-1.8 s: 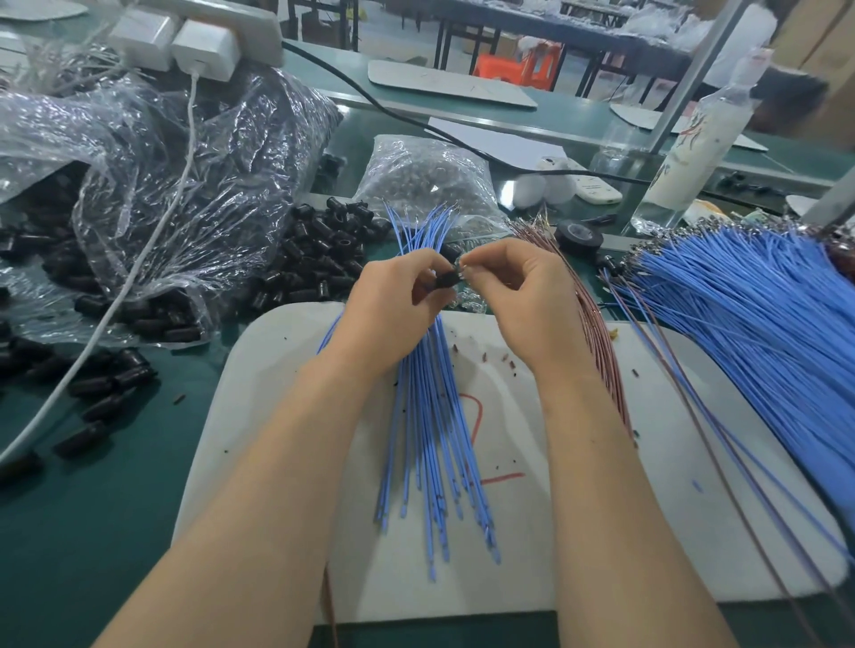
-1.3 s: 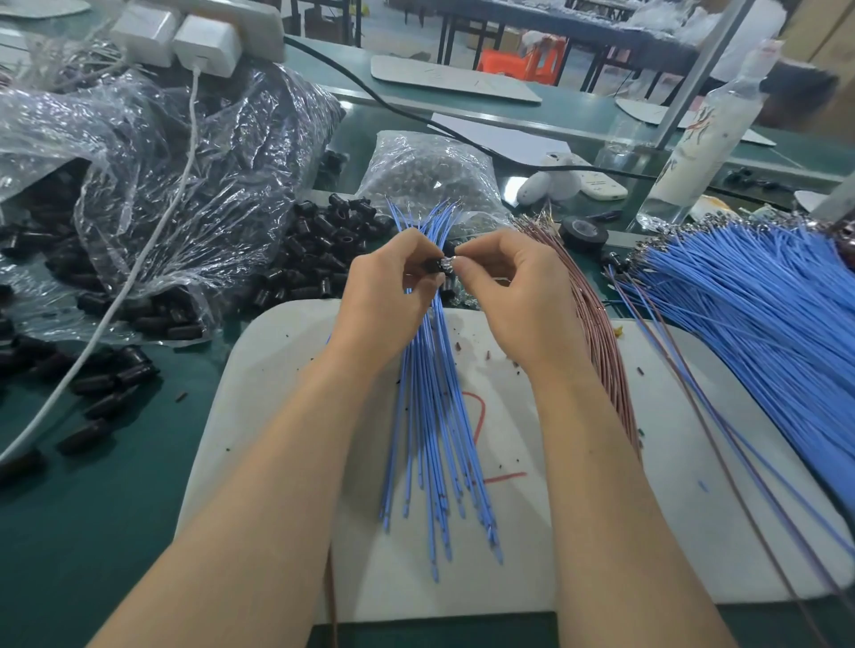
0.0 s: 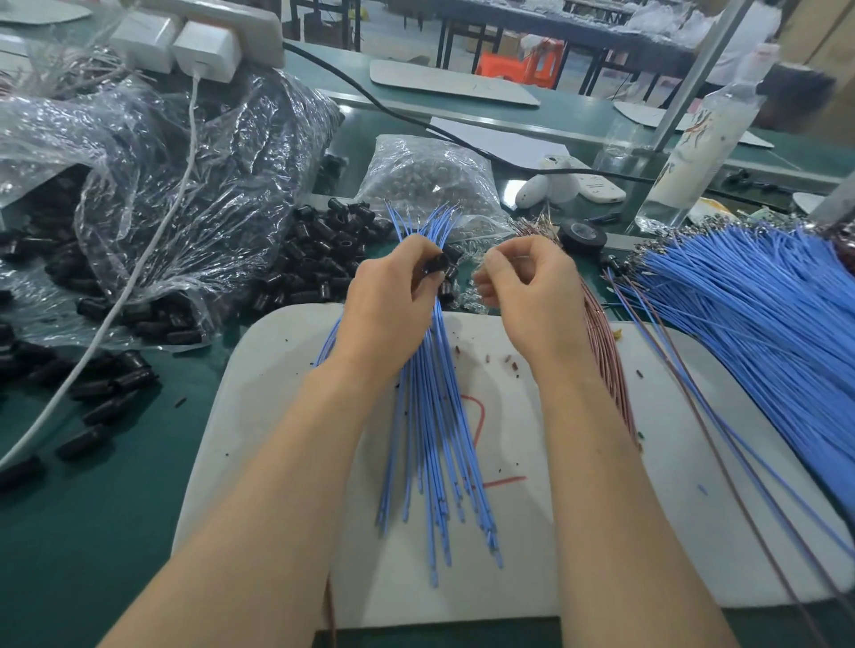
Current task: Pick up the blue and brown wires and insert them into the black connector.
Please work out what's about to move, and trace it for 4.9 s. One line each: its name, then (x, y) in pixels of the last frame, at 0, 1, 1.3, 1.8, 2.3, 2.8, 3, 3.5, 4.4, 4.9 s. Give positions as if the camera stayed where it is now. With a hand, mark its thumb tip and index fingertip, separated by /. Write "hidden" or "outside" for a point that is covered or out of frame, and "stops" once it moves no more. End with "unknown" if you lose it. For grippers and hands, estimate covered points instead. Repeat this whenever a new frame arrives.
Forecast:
small clear bulb: (481, 262) (467, 256) (463, 254) (455, 262) hidden hidden hidden hidden hidden hidden
left hand: (435, 271)/(440, 259) (438, 273)/(453, 255) (434, 272)/(445, 258) (432, 273)/(451, 252) (442, 277)/(455, 259) (430, 270)/(434, 254) (426, 263)/(425, 250) (425, 262)/(422, 253) (427, 274)/(435, 262) (431, 265)/(434, 254)
right hand: (488, 254)/(487, 254) (456, 269)/(448, 258) (472, 257)/(464, 243) (467, 263)/(454, 255) (470, 261)/(456, 250) (534, 289)/(527, 278) (515, 285)/(504, 278) (473, 258)/(469, 241) (455, 260)/(452, 252) (516, 252)/(514, 243)

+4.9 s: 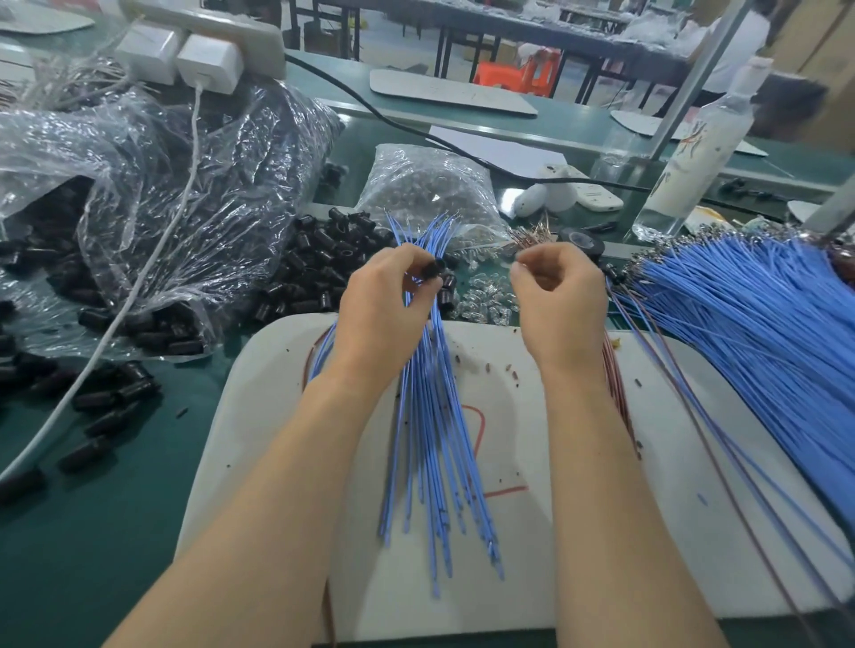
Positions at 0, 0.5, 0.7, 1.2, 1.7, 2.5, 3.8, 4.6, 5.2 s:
black connector with blue and brown wires: (432, 270) (436, 290) (444, 291) (461, 246) (433, 193) (443, 258) (442, 271) (444, 277) (466, 289)
small clear bulb: hidden hidden hidden hidden hidden (471, 247) (456, 272) (459, 273) (480, 287)
left hand: (432, 275)/(435, 265) (447, 294)/(455, 282) (444, 295)/(449, 286) (449, 257)/(450, 255) (453, 207)/(453, 214) (443, 274)/(439, 274) (435, 274)/(439, 271) (431, 279)/(441, 278) (462, 295)/(470, 284)
right hand: (517, 263)/(514, 254) (448, 283)/(446, 274) (456, 281)/(461, 275) (554, 263)/(543, 241) (535, 268)/(538, 252) (472, 247)/(475, 232) (465, 271)/(452, 261) (465, 265)/(458, 264) (480, 286)/(482, 284)

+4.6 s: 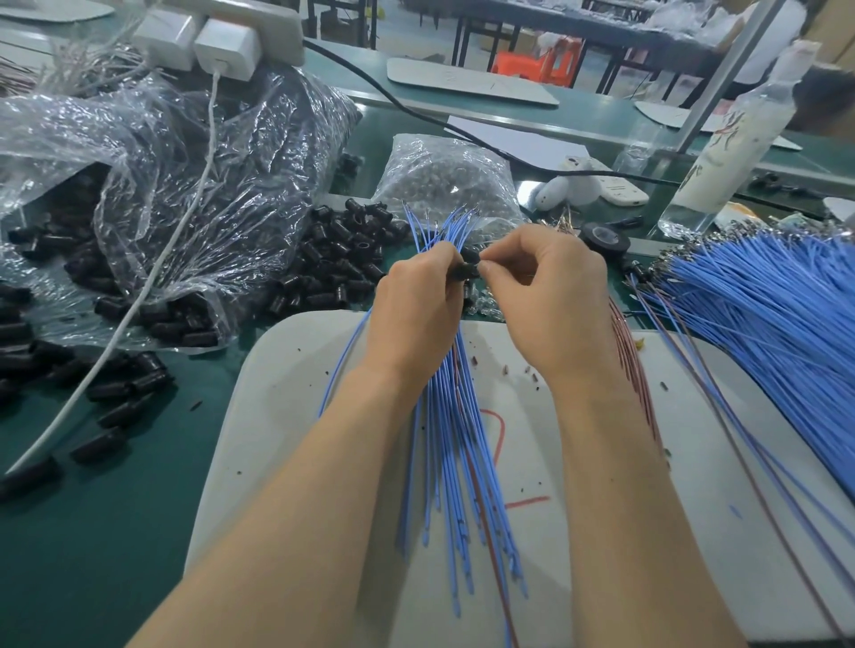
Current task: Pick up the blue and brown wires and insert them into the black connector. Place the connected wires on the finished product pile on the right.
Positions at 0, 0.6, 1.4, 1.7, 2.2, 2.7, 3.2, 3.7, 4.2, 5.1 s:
black connector with blue and brown wires: (464, 271) (486, 283) (477, 275) (477, 273) (475, 273) (494, 78) (706, 312) hidden hidden hidden
single blue wire: hidden hidden hidden hidden hidden hidden (378, 313) (378, 313) (329, 419) hidden
small clear bulb: (480, 267) (501, 282) (491, 268) (489, 268) (488, 268) (489, 58) hidden hidden hidden hidden
left hand: (450, 272)/(460, 272) (482, 290)/(490, 279) (474, 278)/(481, 269) (474, 278)/(481, 270) (470, 279)/(477, 271) (508, 101)/(508, 101) (713, 296)/(726, 299) (618, 222)/(630, 205) (295, 203)/(300, 177) (411, 242)/(397, 243)
right hand: (486, 259)/(479, 258) (501, 281)/(504, 278) (491, 258)/(485, 259) (494, 257)/(488, 265) (490, 259)/(478, 269) (521, 223)/(471, 245) (744, 370)/(733, 375) (637, 246)/(627, 248) (383, 262)/(386, 254) (387, 304)/(395, 302)

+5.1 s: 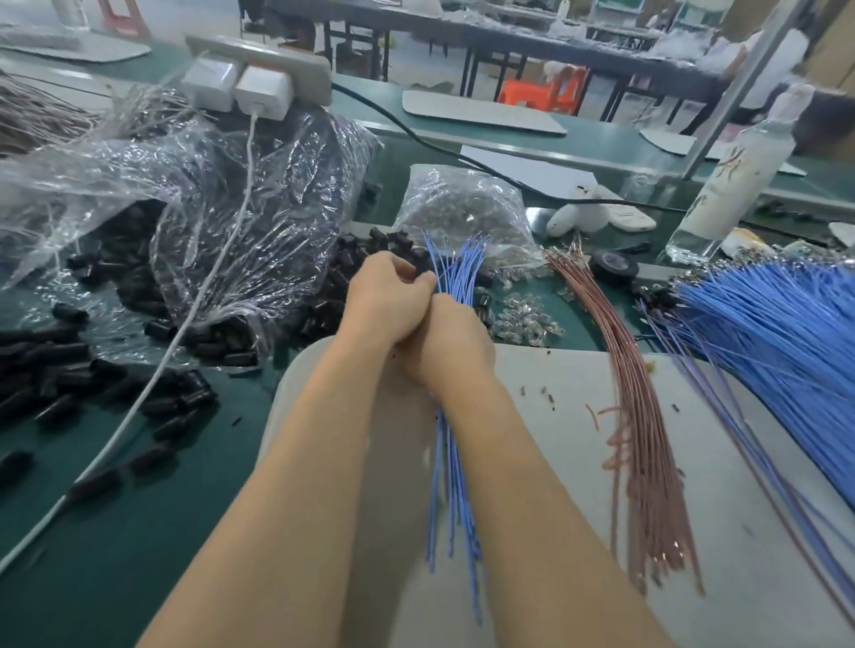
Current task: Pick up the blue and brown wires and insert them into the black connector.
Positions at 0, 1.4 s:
left hand: (431, 269)/(417, 269) (452, 293)/(447, 281)
right hand: (407, 326)/(414, 325) (560, 262)/(556, 247)

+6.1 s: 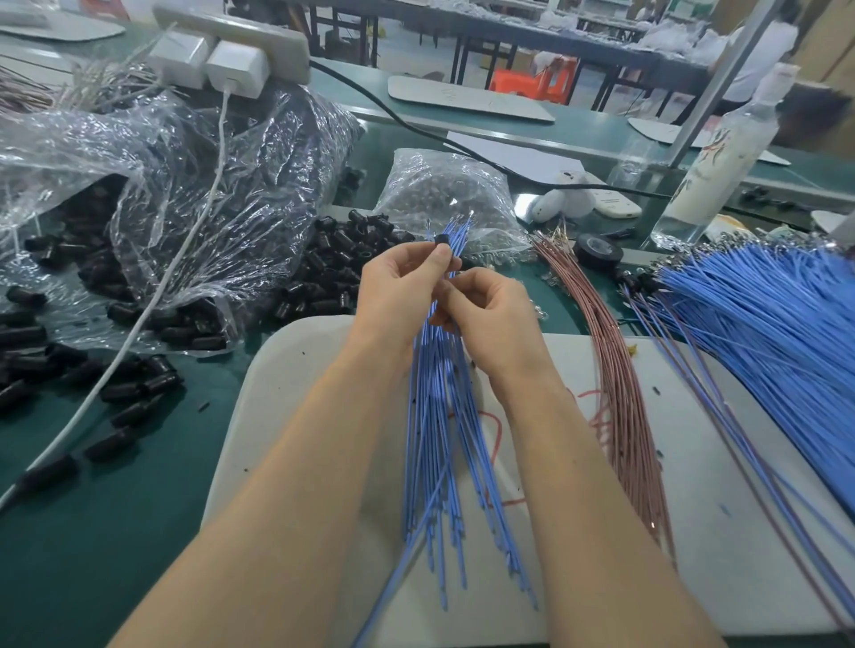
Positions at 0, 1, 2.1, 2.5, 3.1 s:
black connector: (442, 242) (445, 225) (485, 277) (477, 285) (480, 291)
single blue wire: (419, 532) (402, 538) (394, 520) stops
single brown wire: hidden (561, 287) (604, 256) (640, 237) (641, 235)
left hand: (447, 250)/(453, 259) (445, 241)/(461, 240) (482, 287)/(488, 284) (478, 291)/(481, 286) (479, 297)/(484, 293)
right hand: (432, 278)/(423, 304) (557, 257)/(551, 258) (510, 267)/(503, 269) (550, 246)/(541, 248) (541, 246)/(533, 250)

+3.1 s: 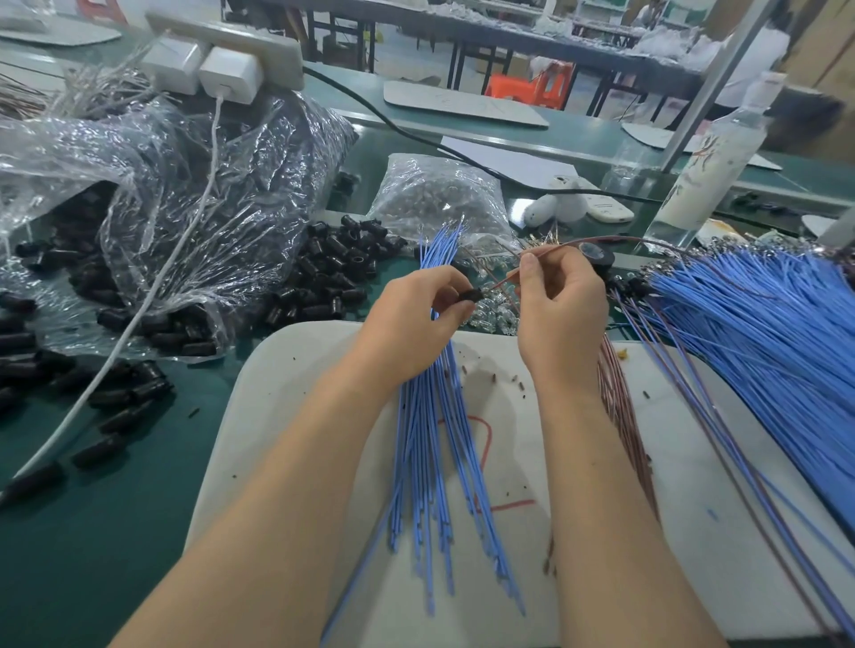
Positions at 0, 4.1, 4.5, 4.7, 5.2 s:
black connector: (470, 295) (472, 283) (474, 288) (474, 286) (462, 273)
single blue wire: (382, 521) (385, 486) (383, 487) (384, 487) (378, 503)
single brown wire: (628, 240) (429, 464) (432, 465) (433, 465) (445, 478)
left hand: (470, 301)/(475, 297) (470, 296)/(483, 279) (475, 303)/(486, 287) (477, 300)/(487, 286) (447, 291)/(462, 266)

